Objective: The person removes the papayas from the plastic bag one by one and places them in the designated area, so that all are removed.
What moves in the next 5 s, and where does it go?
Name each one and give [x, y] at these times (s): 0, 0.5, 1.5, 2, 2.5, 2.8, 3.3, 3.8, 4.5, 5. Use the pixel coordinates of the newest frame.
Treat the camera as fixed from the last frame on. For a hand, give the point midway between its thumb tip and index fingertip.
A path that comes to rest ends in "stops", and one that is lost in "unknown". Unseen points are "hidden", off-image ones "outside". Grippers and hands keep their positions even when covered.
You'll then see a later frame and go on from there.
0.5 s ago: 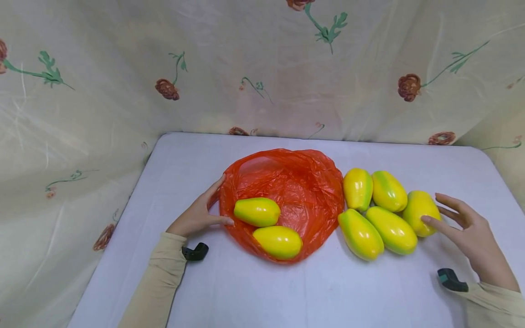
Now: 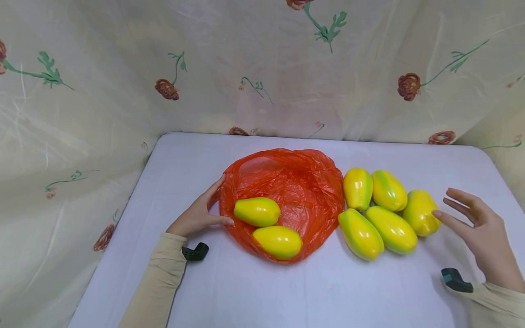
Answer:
right hand: [434, 197] [435, 194] [395, 189] [368, 188] [343, 189] [330, 192] [312, 195] [293, 197] [274, 203] [267, 207]

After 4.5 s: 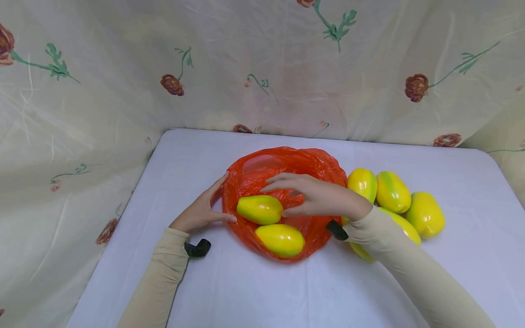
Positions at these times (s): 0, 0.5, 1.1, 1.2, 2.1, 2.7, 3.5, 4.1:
yellow-green papaya: [260, 210] [260, 210] [259, 210] [259, 210] [259, 210] [265, 206] [279, 187] [303, 173]
right hand: [277, 201] [270, 206] [263, 210] [263, 211] [262, 211] [268, 206] [283, 188] [306, 176]

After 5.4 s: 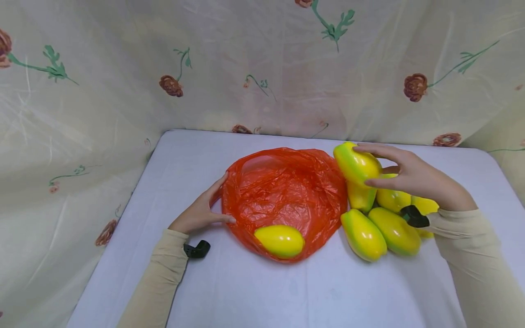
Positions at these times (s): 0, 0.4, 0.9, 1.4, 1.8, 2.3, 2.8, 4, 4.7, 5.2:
yellow-green papaya: [358, 164] [368, 161] [384, 159] [400, 157] [409, 159] [415, 166] [413, 174] [410, 177] stops
right hand: [358, 166] [367, 163] [382, 159] [398, 158] [406, 157] [407, 163] [405, 170] [408, 172] [410, 165] [395, 164]

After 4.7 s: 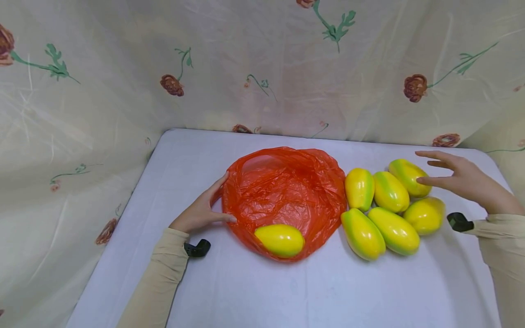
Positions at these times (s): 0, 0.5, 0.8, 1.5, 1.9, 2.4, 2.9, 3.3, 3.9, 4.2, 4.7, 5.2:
right hand: [409, 166] [394, 164] [375, 168] [339, 185] [322, 197] [301, 213] [288, 227] [281, 235] [275, 242] stops

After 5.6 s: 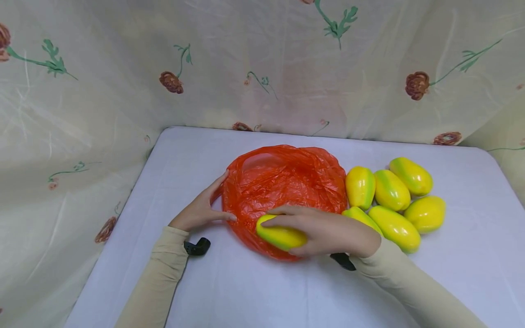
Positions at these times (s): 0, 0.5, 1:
yellow-green papaya: [281, 232] [293, 226] [309, 217]
right hand: [280, 233] [289, 228] [306, 219]

